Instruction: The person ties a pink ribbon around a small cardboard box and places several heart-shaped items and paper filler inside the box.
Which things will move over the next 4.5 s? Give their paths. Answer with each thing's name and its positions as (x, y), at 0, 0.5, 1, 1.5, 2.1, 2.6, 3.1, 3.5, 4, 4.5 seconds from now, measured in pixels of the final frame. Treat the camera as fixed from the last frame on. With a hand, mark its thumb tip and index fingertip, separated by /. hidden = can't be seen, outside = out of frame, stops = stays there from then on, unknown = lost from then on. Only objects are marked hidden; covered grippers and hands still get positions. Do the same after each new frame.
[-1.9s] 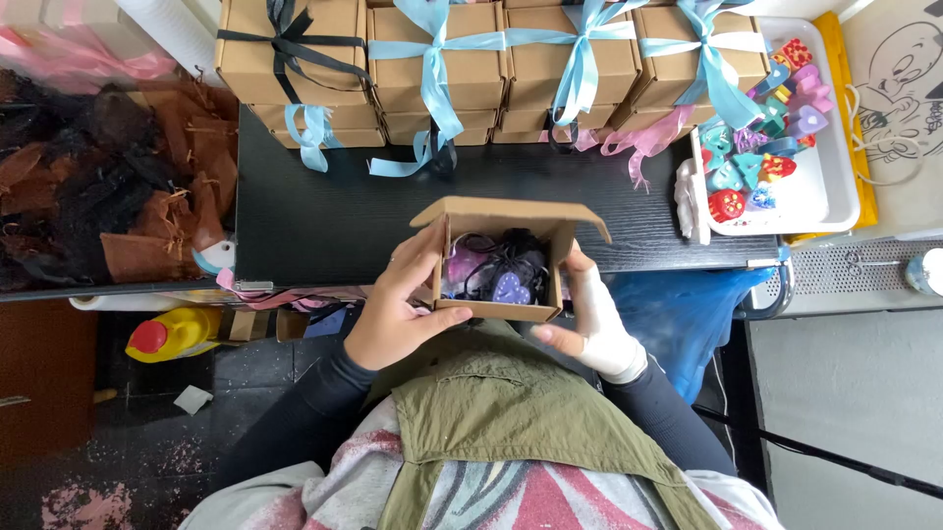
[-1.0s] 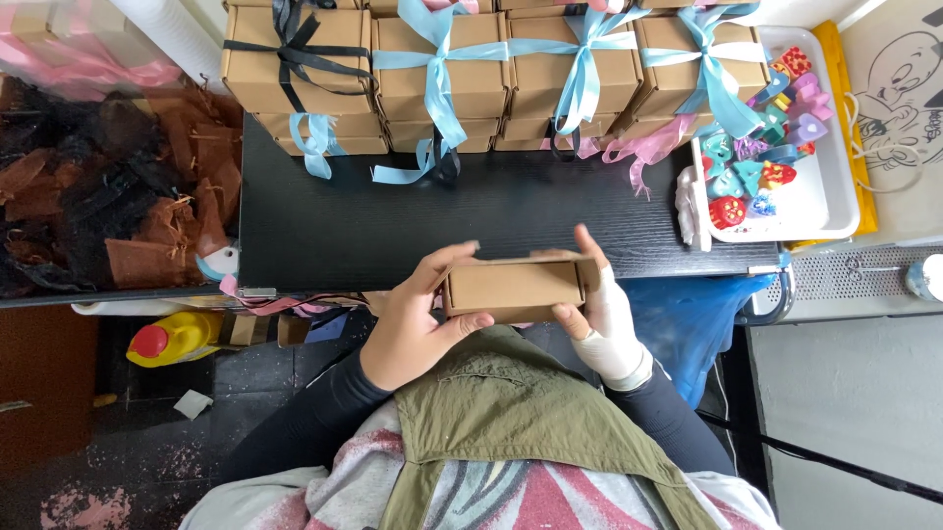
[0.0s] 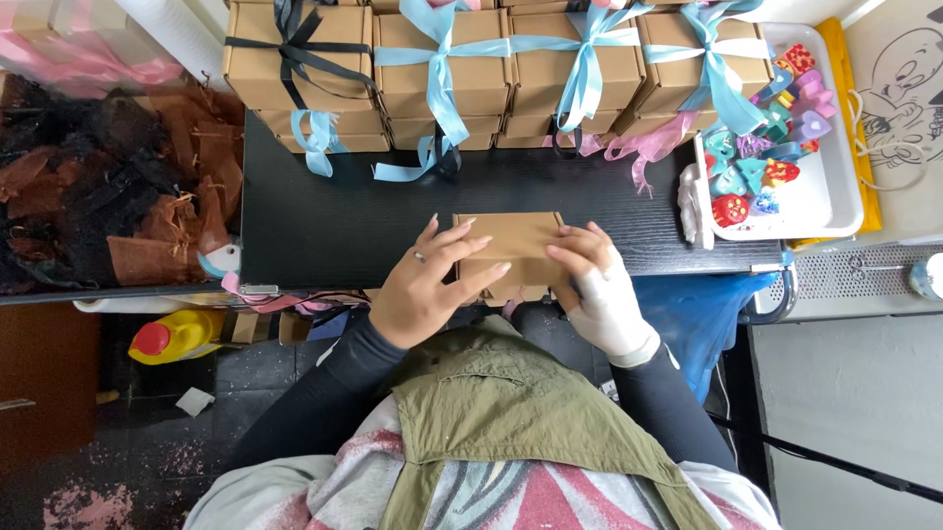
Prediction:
small cardboard box: (508, 253) (526, 211) (528, 190) (528, 187) (531, 193) (531, 193) (531, 193) (531, 193) (516, 209) (495, 266)
sheer pink ribbon: hidden (504, 306) (440, 314) (382, 303) (349, 307) (476, 310) (459, 275) (490, 332) (491, 315) (541, 344)
left hand: (477, 286)/(503, 268) (476, 284)/(491, 256) (238, 289)/(218, 291) (221, 270)/(217, 285) (434, 373)/(428, 367) (424, 318)/(436, 334) (338, 276)/(354, 264) (345, 308)/(363, 305) (442, 267)/(464, 261) (459, 259)/(474, 233)
right hand: (559, 280)/(549, 253) (515, 277)/(535, 216) (524, 214)/(546, 199) (529, 210)/(540, 197) (465, 326)/(461, 261) (584, 341)/(584, 317) (675, 267)/(699, 271) (580, 253)/(590, 200) (524, 260)/(564, 187) (605, 270)/(546, 215)

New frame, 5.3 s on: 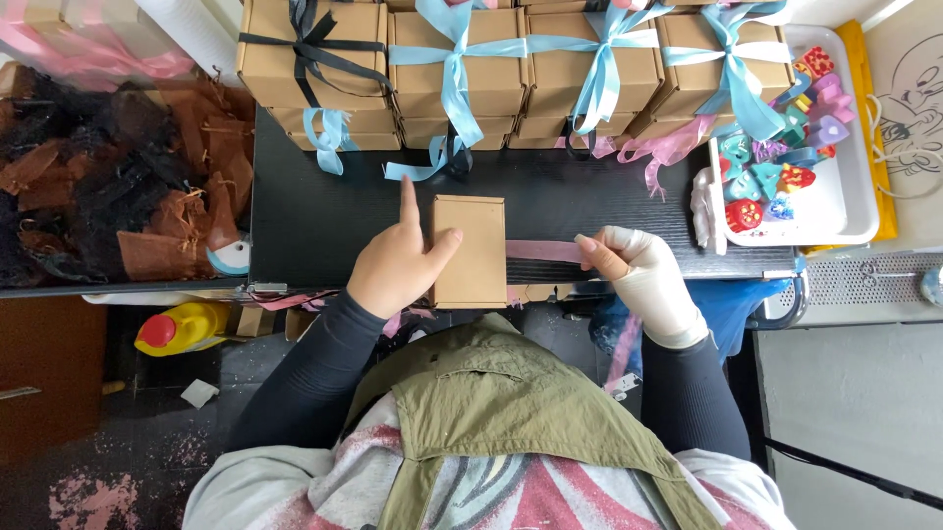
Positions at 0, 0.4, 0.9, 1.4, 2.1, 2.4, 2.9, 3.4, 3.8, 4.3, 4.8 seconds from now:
small cardboard box: (469, 252) (464, 247) (464, 247) (462, 253) (461, 253) (468, 251) (471, 249) (502, 253) (524, 266) (533, 270) (534, 272)
sheer pink ribbon: (545, 252) (537, 258) (533, 259) (561, 244) (578, 254) (544, 281) (504, 326) (527, 301) (506, 271) (519, 278) (527, 280)
left hand: (457, 235)/(394, 176) (433, 227)/(375, 132) (532, 411)/(595, 298) (496, 325)/(528, 212) (505, 318)/(522, 223) (535, 307)/(528, 210) (527, 245)/(521, 179) (527, 242)/(501, 170) (491, 260)/(504, 199) (487, 263)/(507, 211) (471, 245)/(469, 196)
right hand: (581, 244)/(587, 271) (584, 263)/(613, 202) (605, 216)/(587, 198) (653, 208)/(612, 187) (690, 263)/(748, 176) (592, 333)/(600, 253) (507, 312)/(506, 305) (515, 220)/(520, 186) (543, 240)/(563, 230) (554, 284)/(566, 286) (575, 279)/(562, 286)

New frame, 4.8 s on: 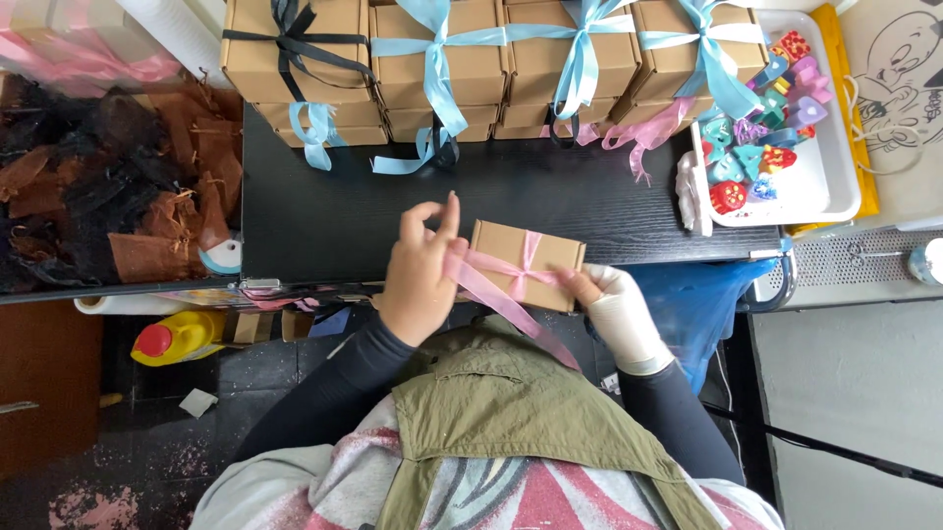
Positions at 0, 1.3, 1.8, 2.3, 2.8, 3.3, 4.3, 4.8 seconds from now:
small cardboard box: (522, 266) (549, 248) (478, 254) (488, 229) (495, 234) (497, 230) (495, 227) (506, 248)
sheer pink ribbon: (516, 275) (559, 268) (481, 272) (494, 236) (522, 237) (521, 243) (495, 228) (511, 232)
left hand: (459, 242)/(455, 193) (487, 332)/(509, 264) (459, 262)/(434, 209) (470, 230)/(429, 177) (514, 284)/(496, 260) (521, 298)/(529, 274) (497, 245)/(481, 236) (503, 252)/(489, 240)
right hand: (564, 274)/(552, 281) (613, 244)/(581, 228) (521, 262)/(527, 275) (530, 219)/(555, 240) (537, 209)/(551, 236) (538, 213)/(549, 237) (539, 211)/(549, 235) (536, 219)/(558, 239)

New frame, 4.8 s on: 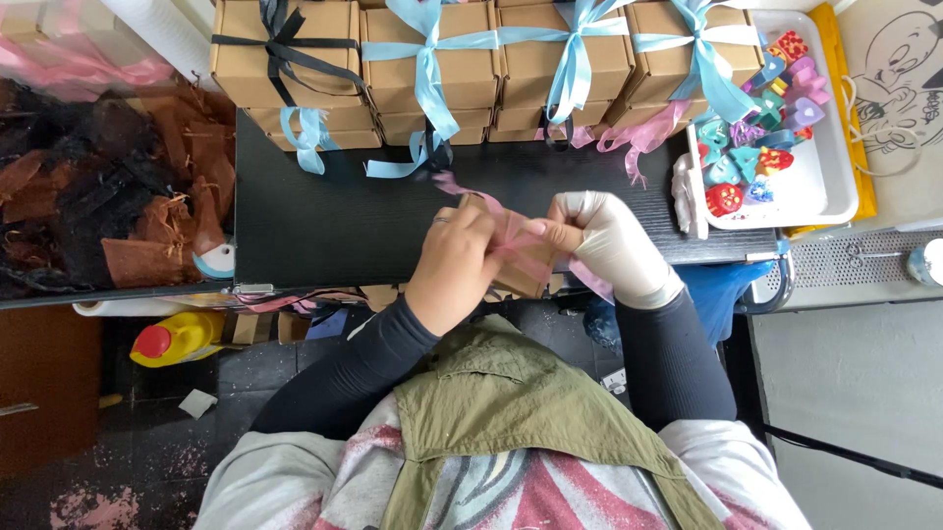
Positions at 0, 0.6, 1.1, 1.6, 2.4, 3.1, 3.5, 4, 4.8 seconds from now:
small cardboard box: (504, 252) (519, 260) (520, 250) (512, 245) (513, 225) (513, 236) stops
left hand: (502, 255)/(488, 243) (517, 245)/(501, 252) (518, 250)/(505, 260) (512, 248)/(503, 247) (489, 256)/(483, 196) (467, 249)/(443, 259) (451, 243)/(438, 258) (455, 289)/(454, 294) (496, 245)/(512, 233)
right hand: (534, 223)/(557, 242) (534, 271)/(562, 269) (533, 271)/(532, 253) (532, 284)/(538, 273) (537, 273)/(555, 252) (529, 231)/(548, 205) (552, 236)/(553, 224) (546, 263)/(518, 239) (553, 257)/(533, 246)

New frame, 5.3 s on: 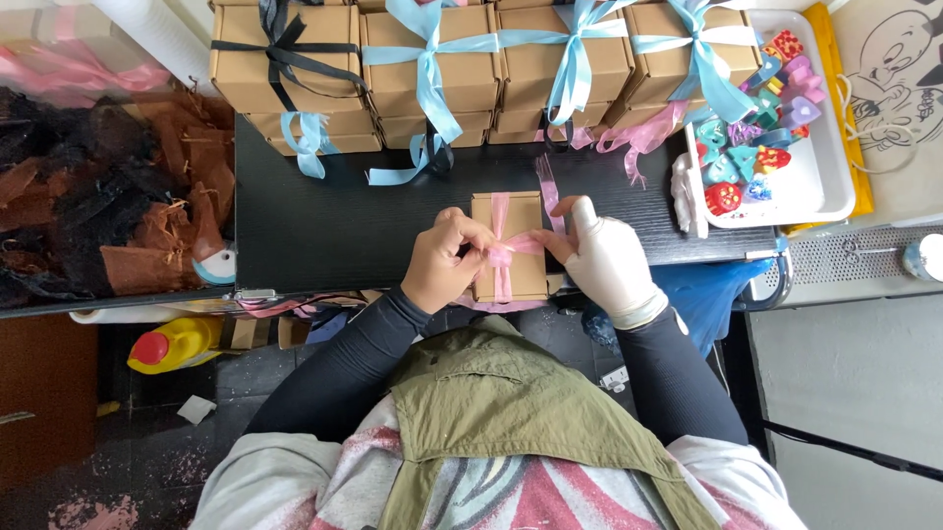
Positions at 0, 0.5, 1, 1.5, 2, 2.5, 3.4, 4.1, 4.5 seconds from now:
small cardboard box: (508, 247) (508, 247) (508, 247) (508, 247) (508, 247) (508, 247) (508, 247) (513, 232) outside
sheer pink ribbon: (501, 250) (511, 244) (498, 244) (506, 260) (510, 259) (502, 259) (524, 258) (507, 246) (430, 11)
left hand: (483, 246)/(475, 243) (489, 256)/(522, 228) (491, 244)/(502, 225) (505, 259)/(509, 259) (512, 265)/(500, 217) (439, 249)/(412, 221) (486, 309)/(469, 260) (476, 289)/(457, 205) (410, 83)/outside
right hand: (539, 234)/(560, 214) (536, 205)/(531, 228) (500, 285)/(514, 276) (510, 258)/(525, 250) (512, 263)/(531, 264) (541, 259)/(557, 262) (530, 312)/(525, 213) (552, 296)/(576, 189) (584, 229)/(602, 182)

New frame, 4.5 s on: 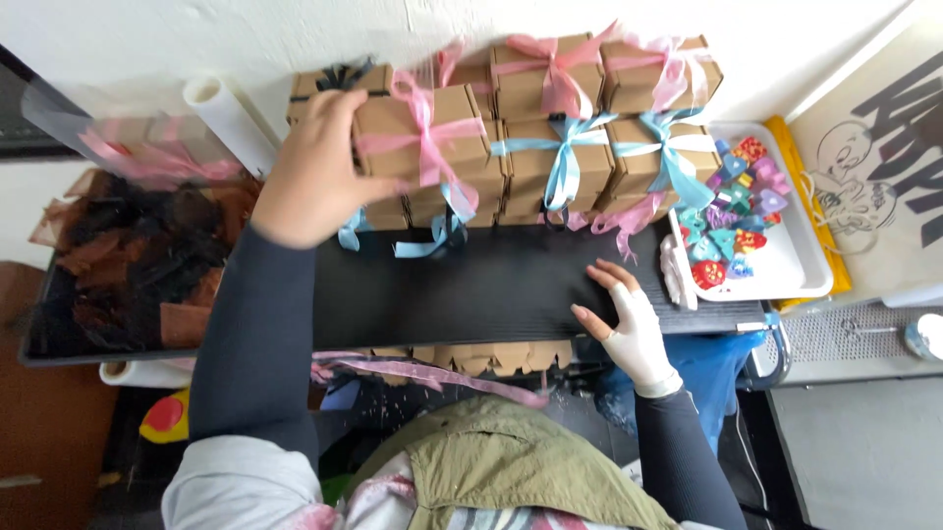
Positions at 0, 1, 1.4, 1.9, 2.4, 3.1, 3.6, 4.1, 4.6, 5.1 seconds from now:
small cardboard box: (421, 138) (451, 115) (451, 115) hidden hidden hidden hidden hidden hidden hidden
sheer pink ribbon: (427, 137) (452, 110) (452, 110) hidden hidden hidden hidden hidden hidden hidden
small cardboard box: hidden hidden hidden hidden (508, 327) (540, 344) (500, 317) (480, 239) stops
blue plastic bag: (716, 368) (716, 368) (716, 368) (716, 368) (716, 368) (716, 368) (716, 368) (661, 354) (677, 363) (663, 355)
dark shredded paper filler: hidden hidden hidden hidden hidden hidden hidden hidden (590, 396) (575, 366)
left hand: (410, 188)/(361, 93) (456, 229)/(424, 177) (388, 306)/(382, 299) (349, 262)/(341, 260) (336, 251)/(332, 251) (478, 419)/(479, 391) (462, 357)/(477, 335) (427, 273)/(414, 260) (564, 412)/(570, 401) (559, 370)/(569, 339)
right hand: (575, 312)/(593, 268) (608, 293)/(611, 276) (588, 330)/(596, 344) (512, 313)/(513, 304) (528, 313)/(520, 309) (582, 357)/(564, 348) (611, 400)/(579, 402) (668, 345)/(700, 348) (609, 329)/(595, 327) (563, 371)/(570, 334)

